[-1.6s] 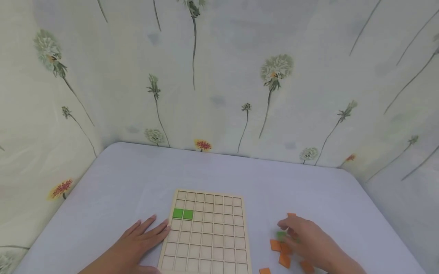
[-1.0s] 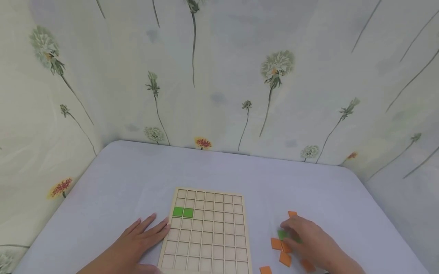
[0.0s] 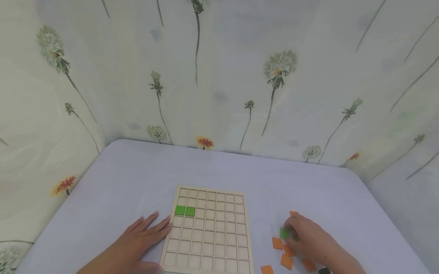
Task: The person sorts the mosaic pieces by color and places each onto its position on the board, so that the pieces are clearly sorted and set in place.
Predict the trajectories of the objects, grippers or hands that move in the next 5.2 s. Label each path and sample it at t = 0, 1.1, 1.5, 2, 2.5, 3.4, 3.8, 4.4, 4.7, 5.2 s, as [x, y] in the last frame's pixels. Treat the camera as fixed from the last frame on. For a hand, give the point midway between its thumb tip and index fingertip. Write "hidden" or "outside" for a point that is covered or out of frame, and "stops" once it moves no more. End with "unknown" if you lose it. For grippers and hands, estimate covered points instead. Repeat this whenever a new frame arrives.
green square mosaic tile: [285, 234] [281, 232] [276, 228] [270, 225] [262, 223] [254, 222] [251, 222] [245, 221] [241, 220] [230, 218]
right hand: [291, 233] [289, 231] [283, 228] [276, 225] [271, 222] [263, 220] [259, 220] [253, 220] [249, 218] [240, 216]

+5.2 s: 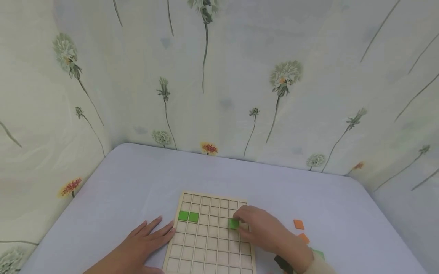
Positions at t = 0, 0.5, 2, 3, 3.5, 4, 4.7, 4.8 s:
green square mosaic tile: [234, 224] [225, 223] [212, 220] [205, 219] stops
right hand: [244, 222] [236, 222] [222, 218] [215, 216] [215, 216] [217, 216] [227, 217] [229, 218]

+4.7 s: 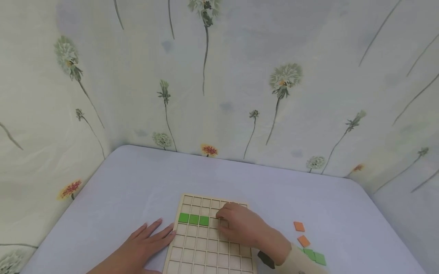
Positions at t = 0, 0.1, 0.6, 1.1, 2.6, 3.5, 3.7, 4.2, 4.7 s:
right hand: [227, 219] [230, 220] [238, 224] [245, 226] [276, 236] [295, 247] [298, 249] [303, 252] [307, 252]

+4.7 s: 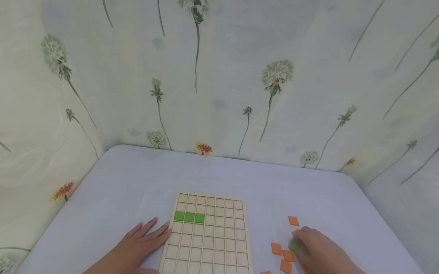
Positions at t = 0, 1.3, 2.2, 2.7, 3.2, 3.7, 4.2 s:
green square mosaic tile: [294, 245] [294, 245] [273, 234] [260, 229] [248, 226] [237, 223] [226, 222]
right hand: [301, 246] [300, 245] [280, 234] [269, 228] [257, 225] [246, 223] [236, 222]

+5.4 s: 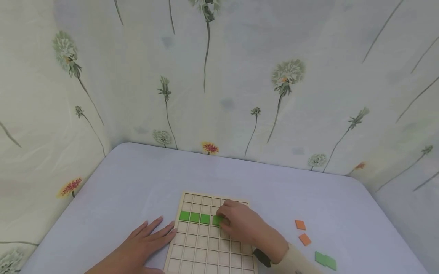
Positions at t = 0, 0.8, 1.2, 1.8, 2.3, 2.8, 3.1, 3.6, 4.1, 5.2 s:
right hand: [227, 217] [225, 217] [226, 217] [229, 220] [237, 227] [253, 227] [270, 231] [297, 242] [318, 246] [326, 255]

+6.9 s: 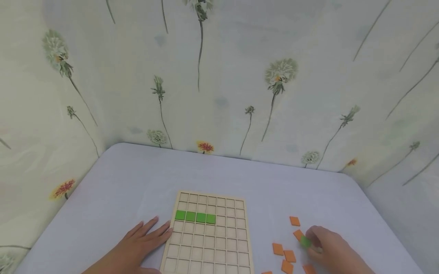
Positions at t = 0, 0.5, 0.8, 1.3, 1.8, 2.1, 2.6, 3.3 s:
green square mosaic tile: [305, 242] [290, 233] [279, 228] [264, 221] [255, 220] [249, 219] [240, 222] [233, 225]
right hand: [310, 241] [298, 233] [286, 229] [273, 222] [263, 219] [258, 218] [248, 220] [242, 222]

